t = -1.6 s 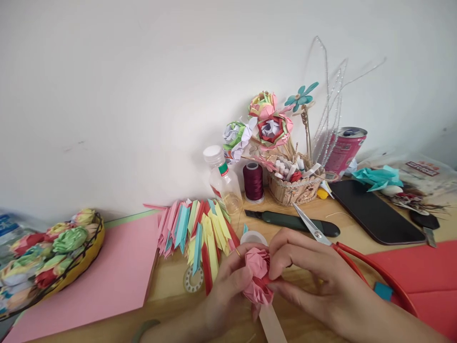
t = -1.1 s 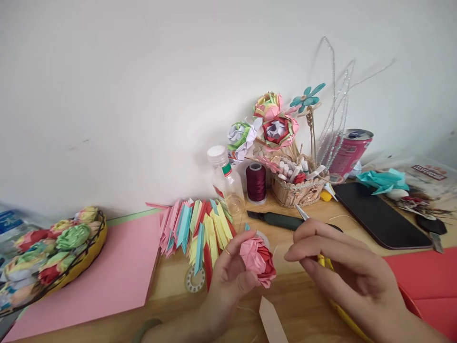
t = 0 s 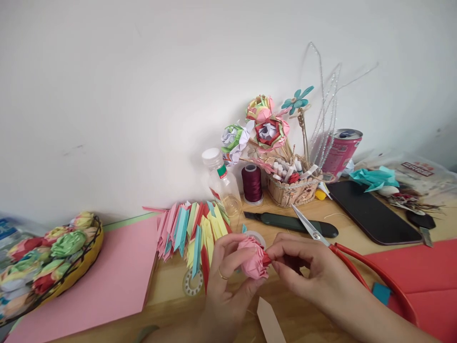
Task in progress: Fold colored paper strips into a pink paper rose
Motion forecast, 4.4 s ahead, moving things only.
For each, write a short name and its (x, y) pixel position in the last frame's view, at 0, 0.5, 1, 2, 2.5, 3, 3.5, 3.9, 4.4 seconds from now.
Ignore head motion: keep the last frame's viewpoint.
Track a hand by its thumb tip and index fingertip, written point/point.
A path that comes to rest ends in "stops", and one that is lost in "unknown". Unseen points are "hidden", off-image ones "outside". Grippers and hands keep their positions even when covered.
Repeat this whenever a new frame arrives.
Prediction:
left hand: (260, 278)/(258, 254) (256, 273)/(254, 250) (251, 274)/(262, 263) (263, 281)/(260, 257) (262, 279)/(260, 256) (261, 278)/(261, 259) (261, 286)/(247, 235) (251, 272)/(252, 237) (261, 286)/(257, 246)
right hand: (270, 260)/(260, 272) (266, 255)/(261, 272) (270, 260)/(264, 274) (263, 260)/(266, 277) (262, 267)/(268, 277) (261, 270)/(266, 277) (261, 268)/(268, 280) (265, 266)/(264, 279) (264, 270)/(275, 284)

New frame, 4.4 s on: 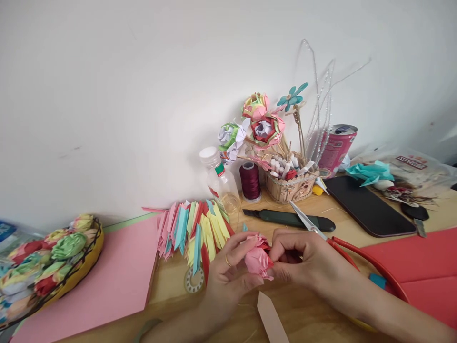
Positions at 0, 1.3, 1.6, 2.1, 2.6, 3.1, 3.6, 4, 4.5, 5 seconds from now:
pink and red paper rose: (258, 258) (247, 243) (245, 245) (250, 255) (250, 253) (253, 254) (253, 252) (254, 255) stops
left hand: (260, 280)/(256, 241) (252, 263)/(233, 222) (253, 267)/(236, 228) (253, 273)/(249, 246) (249, 265)/(254, 243) (261, 274)/(251, 237) (262, 275)/(250, 236) (257, 271)/(255, 241) (264, 279)/(255, 242) (263, 280)/(250, 240)
right hand: (263, 265)/(273, 277) (278, 250)/(267, 246) (287, 259)/(271, 257) (268, 266)/(260, 268) (270, 270)/(261, 271) (268, 257)/(265, 267) (272, 257)/(264, 269) (274, 259)/(269, 268) (268, 264)/(260, 276) (260, 257)/(263, 276)

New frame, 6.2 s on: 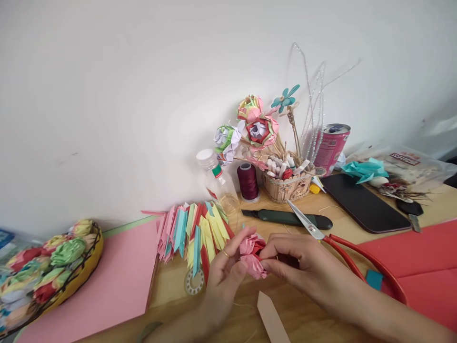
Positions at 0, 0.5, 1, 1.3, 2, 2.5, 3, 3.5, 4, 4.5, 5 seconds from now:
pink and red paper rose: (253, 255) (251, 252) (249, 251) (252, 253) (249, 249) (249, 251) (249, 250) (243, 246) (244, 248) (248, 254) (251, 252)
left hand: (243, 259)/(245, 228) (254, 276)/(242, 230) (256, 274)/(242, 229) (259, 274)/(245, 230) (256, 270)/(242, 228) (261, 272)/(244, 234) (261, 270)/(241, 235) (250, 266)/(233, 231) (249, 269)/(234, 232) (260, 278)/(240, 241) (258, 285)/(240, 232)
right hand: (259, 261)/(260, 275) (260, 261)/(263, 274) (260, 261)/(258, 273) (261, 261)/(260, 273) (262, 260)/(260, 266) (271, 257)/(262, 260) (271, 261)/(266, 263) (286, 253)/(263, 242) (284, 262)/(261, 252) (268, 266)/(256, 261) (265, 258)/(261, 266)

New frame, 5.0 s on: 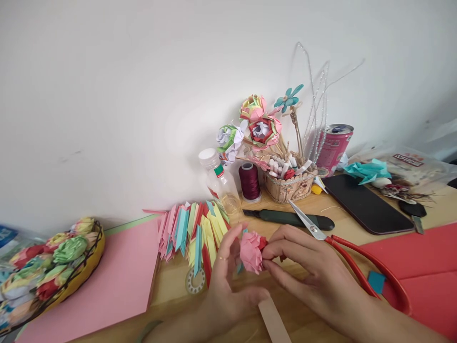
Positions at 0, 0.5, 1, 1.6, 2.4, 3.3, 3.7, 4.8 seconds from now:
pink and red paper rose: (253, 252) (254, 254) (251, 254) (255, 255) (252, 257) (251, 257) (254, 262) (256, 268)
left hand: (261, 285)/(242, 232) (256, 279)/(250, 237) (260, 282)/(246, 241) (258, 279)/(251, 239) (250, 275)/(247, 240) (254, 276)/(246, 240) (256, 283)/(250, 242) (254, 297)/(253, 249)
right hand: (267, 258)/(263, 267) (274, 264)/(267, 270) (271, 255)/(271, 264) (275, 251)/(269, 260) (263, 266)/(264, 278) (264, 263)/(266, 276) (263, 263)/(266, 279) (263, 276)/(265, 289)

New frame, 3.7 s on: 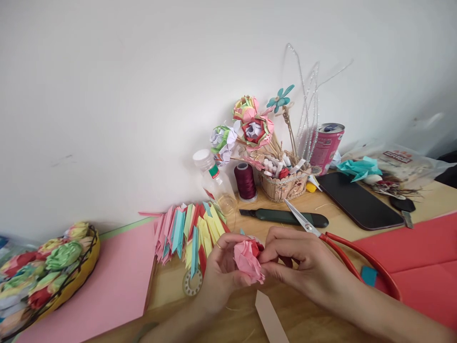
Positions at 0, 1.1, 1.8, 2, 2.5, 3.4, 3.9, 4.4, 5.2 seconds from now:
pink and red paper rose: (249, 261) (250, 267) (249, 265) (249, 266) (250, 269) (251, 267) (243, 247) (245, 246) (248, 252)
left hand: (251, 282)/(245, 242) (248, 296)/(248, 248) (253, 292)/(246, 246) (254, 296)/(245, 246) (253, 302)/(247, 247) (257, 299)/(248, 247) (248, 262)/(236, 233) (246, 262)/(236, 233) (255, 275)/(247, 249)
right hand: (257, 261)/(261, 277) (257, 275)/(259, 288) (260, 266)/(264, 280) (260, 270)/(263, 282) (265, 279)/(263, 291) (260, 273)/(265, 283) (269, 257)/(262, 259) (280, 259)/(261, 256) (256, 262)/(260, 275)

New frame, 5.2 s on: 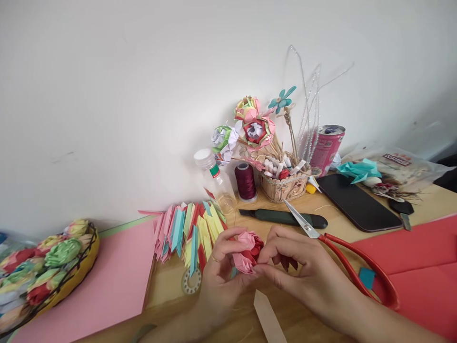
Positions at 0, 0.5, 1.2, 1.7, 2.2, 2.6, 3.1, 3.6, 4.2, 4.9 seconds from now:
pink and red paper rose: (247, 252) (245, 248) (250, 254) (250, 253) (250, 254) (250, 257) (251, 256) (251, 259) (256, 264) (255, 262)
left hand: (254, 274)/(246, 248) (248, 270)/(238, 231) (255, 278)/(244, 235) (257, 278)/(245, 234) (256, 281)/(244, 236) (253, 281)/(244, 235) (256, 280)/(247, 237) (257, 285)/(246, 239) (264, 296)/(255, 247) (262, 287)/(256, 247)
right hand: (255, 261)/(259, 274) (268, 249)/(256, 250) (269, 248)/(262, 256) (270, 248)/(262, 257) (270, 249)/(265, 269) (269, 253)/(262, 266) (266, 249)/(264, 267) (264, 257)/(263, 274) (267, 273)/(270, 279) (269, 264)/(270, 275)

